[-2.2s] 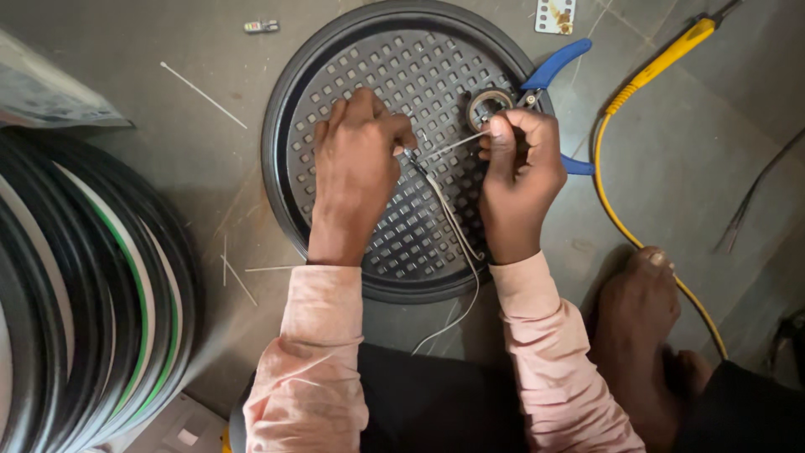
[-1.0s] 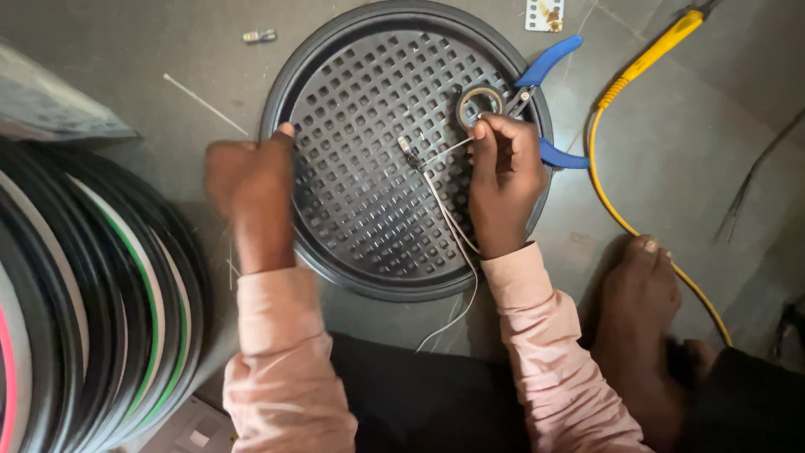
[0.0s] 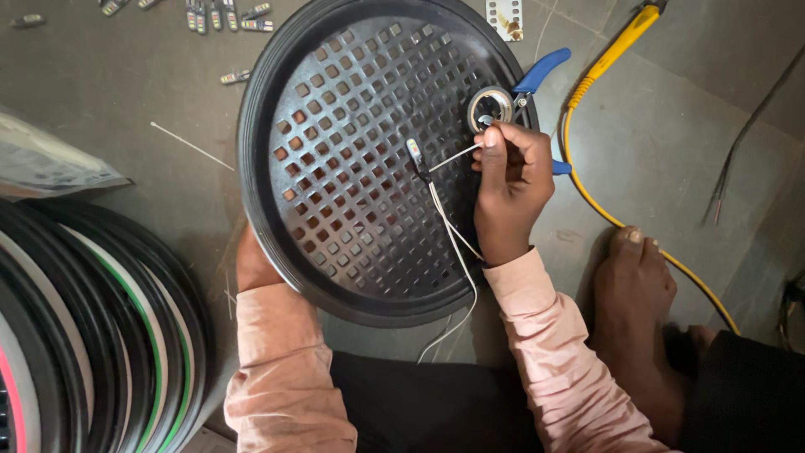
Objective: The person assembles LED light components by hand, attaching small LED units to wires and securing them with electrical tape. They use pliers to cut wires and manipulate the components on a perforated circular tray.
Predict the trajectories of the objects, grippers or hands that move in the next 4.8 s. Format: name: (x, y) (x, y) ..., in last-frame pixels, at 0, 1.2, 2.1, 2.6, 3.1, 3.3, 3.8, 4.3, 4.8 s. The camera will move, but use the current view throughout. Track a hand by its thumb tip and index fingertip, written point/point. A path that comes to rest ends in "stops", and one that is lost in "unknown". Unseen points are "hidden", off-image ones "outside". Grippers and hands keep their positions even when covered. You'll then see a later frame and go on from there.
round black perforated tray: (387, 157) (396, 159) (412, 161) stops
white zip tie: (454, 157) (417, 174) (423, 158) (428, 148) (426, 151) stops
left hand: (238, 172)/(288, 178) (206, 127)/(240, 162) (412, 157)/(405, 149) (420, 163)/(411, 142) (425, 161)/(413, 144) (423, 163)/(414, 145) (426, 159)/(416, 146) (417, 160)/(412, 145) (417, 163)/(416, 143)
right hand: (491, 137)/(494, 134) (449, 149)/(454, 143) (435, 154)/(432, 136) (437, 157)/(432, 141) (436, 156)/(435, 136) (437, 158)/(436, 135) (440, 157)/(435, 138) (437, 162)/(431, 151) (429, 167)/(433, 148)

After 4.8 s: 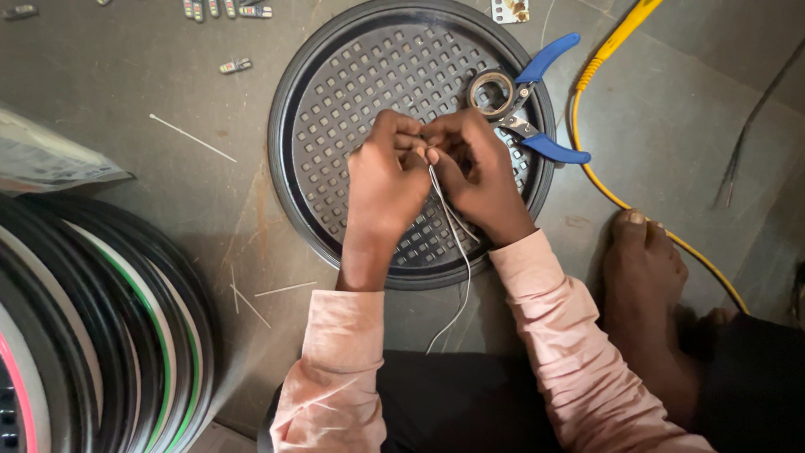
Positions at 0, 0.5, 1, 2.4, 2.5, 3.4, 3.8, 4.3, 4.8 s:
white zip tie: (425, 142) (430, 149) (428, 156) (430, 154) (424, 164) (419, 153) (423, 165) (423, 154) (431, 157)
left hand: (417, 150)/(415, 130) (416, 154)/(413, 133) (415, 157)/(422, 147) (400, 144)/(416, 132) (399, 148)/(416, 134) (407, 149)/(423, 134) stops
right hand: (429, 154)/(432, 134) (438, 149)/(446, 114) (438, 162)/(438, 119) (452, 144)/(470, 118) (446, 149)/(460, 127) (430, 157)/(442, 153) (446, 149)/(455, 150) (454, 150)/(450, 147) (456, 139)/(460, 142)

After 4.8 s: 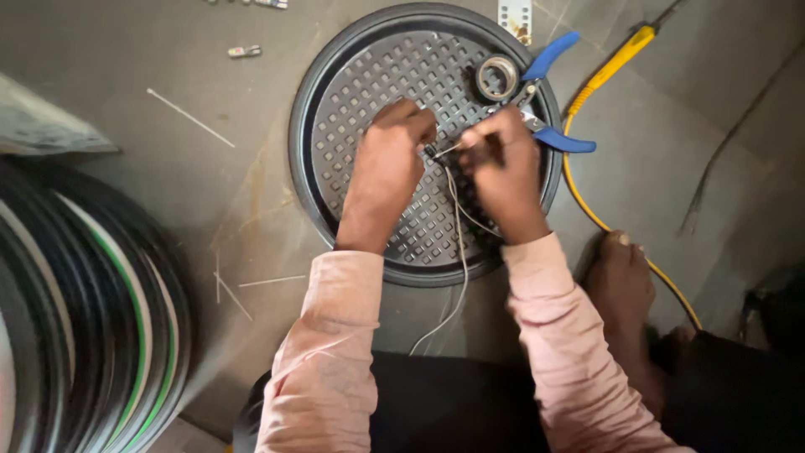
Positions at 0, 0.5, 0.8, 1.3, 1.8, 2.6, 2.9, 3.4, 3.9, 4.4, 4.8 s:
round black perforated tray: (425, 145) (425, 145) (425, 145) (425, 145) (425, 145) (425, 145) (425, 145) (422, 89) (419, 93) (424, 91) (420, 103)
LED bulb with white wires: (444, 162) (455, 157) (454, 154) (455, 150) (454, 148) (460, 153) (454, 153) (454, 153) (416, 123) (399, 141) (383, 164)
white zip tie: (449, 148) (473, 134) (466, 126) (472, 121) (473, 118) (480, 121) (449, 92) stops
left hand: (423, 143)/(436, 133) (425, 146)/(444, 134) (423, 149)/(443, 129) (426, 152)/(450, 126) (425, 148)/(444, 129) (425, 147)/(449, 131) (362, 137)/(352, 102) (313, 79)/(294, 38) (407, 193)/(385, 160) (378, 193)/(356, 185) (372, 195)/(324, 189)
right hand: (469, 138)/(473, 141) (455, 151)/(465, 147) (456, 143)/(464, 135) (456, 140)/(465, 133) (457, 138)/(466, 134) (460, 132)/(473, 131) (510, 169)/(520, 170) (518, 181)/(531, 176) (427, 159)/(421, 136) (407, 162)/(400, 145) (407, 165)/(408, 154)

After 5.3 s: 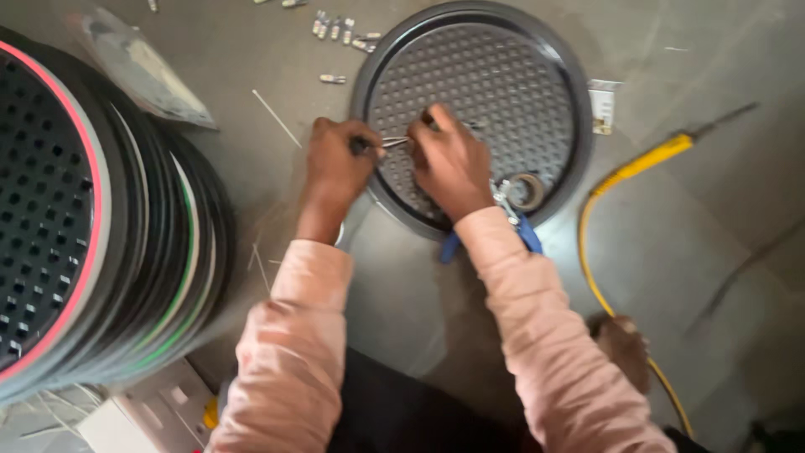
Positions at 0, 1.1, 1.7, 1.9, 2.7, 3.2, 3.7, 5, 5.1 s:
round black perforated tray: (472, 122) (457, 116) (457, 116) (457, 116) (475, 112) (459, 113) (455, 113) (463, 126) (463, 126)
LED bulb with white wires: (402, 140) (407, 122) (409, 125) (371, 131) (464, 122) (454, 121) (454, 120) (447, 136) (450, 133)
white zip tie: (277, 117) (277, 117) (277, 117) (277, 117) (264, 53) (434, 182) (392, 145) (377, 139) (375, 139)
left hand: (371, 152)/(369, 139) (364, 139)/(365, 129) (367, 140)/(365, 130) (361, 136)/(355, 126) (361, 111)/(365, 106) (373, 126)/(364, 109) (372, 123)/(358, 101) (366, 150)/(346, 123) (366, 144)/(351, 118)
right hand: (415, 147)/(411, 138) (420, 136)/(414, 119) (420, 136)/(417, 115) (367, 94)/(365, 80) (278, 83)/(276, 33) (443, 191)/(448, 181) (413, 165)/(410, 156) (398, 142)/(398, 136) (399, 143)/(403, 136)

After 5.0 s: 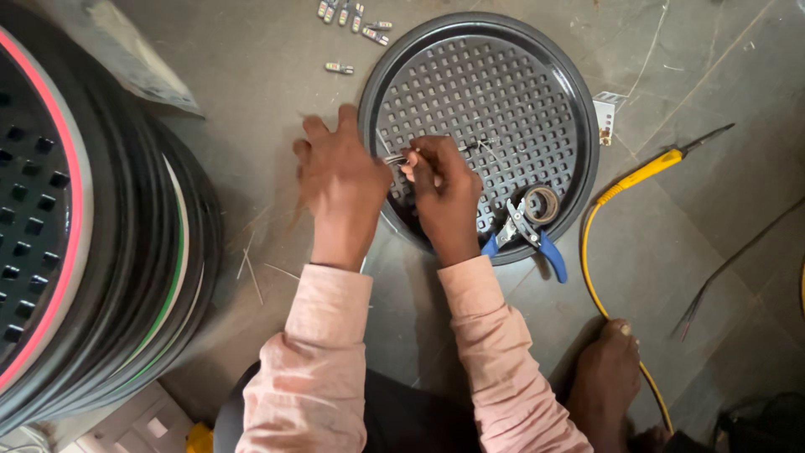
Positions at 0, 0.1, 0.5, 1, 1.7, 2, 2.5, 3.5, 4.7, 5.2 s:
LED bulb with white wires: (465, 148) (468, 146) (476, 145) (473, 147) (478, 151) (477, 151) (478, 146) (407, 152) (474, 142) (464, 143)
white zip tie: (387, 148) (384, 148) (401, 151) (404, 149) (406, 156) (405, 154) (407, 151) (405, 147) (388, 156) (394, 157)
left hand: (372, 159)/(350, 127) (374, 153)/(357, 122) (388, 141)/(376, 129) (389, 145)/(366, 102) (385, 140)/(379, 121) (401, 141)/(398, 133) (403, 147)/(404, 137) (389, 148)/(400, 135) (379, 156)/(379, 149) (377, 159)/(377, 152)
right hand: (414, 155)/(414, 148) (414, 155)/(419, 147) (413, 155)/(416, 150) (410, 155)/(417, 149) (416, 153)/(423, 153) (410, 157)/(415, 157) (413, 158)/(418, 156) (418, 139)/(423, 132) (400, 136)/(409, 127) (408, 160)/(421, 153)

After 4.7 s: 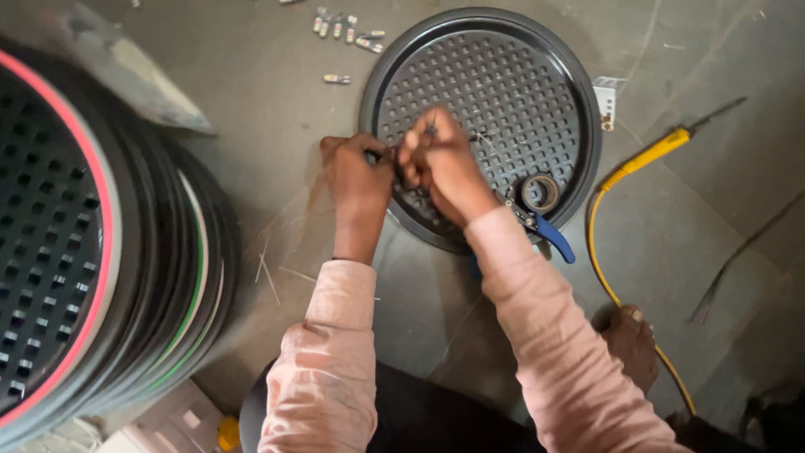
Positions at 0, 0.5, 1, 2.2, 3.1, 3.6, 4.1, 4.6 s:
blue-handled wire cutter pliers: (522, 219) (522, 219) (522, 219) (474, 196) (411, 183) (454, 193) (516, 151) (422, 201)
LED bulb with white wires: (474, 138) (462, 140) (439, 140) (469, 142) stops
white zip tie: (394, 156) (399, 157) hidden (393, 132) (396, 127) (389, 119) (382, 116) (350, 127)
left hand: (386, 157)/(385, 151) (384, 160)/(384, 153) (395, 161)/(384, 139) (401, 139)/(393, 134) (405, 137)/(396, 134) (396, 130)/(387, 128) (394, 128)/(386, 127) (350, 132)/(348, 121)
right hand: (404, 136)/(412, 128) (413, 159)/(424, 152) (459, 130)/(470, 122) (452, 197)/(466, 166) (431, 193)/(421, 152) (457, 210)/(463, 163) (498, 186)/(504, 146) (448, 228)/(434, 187)

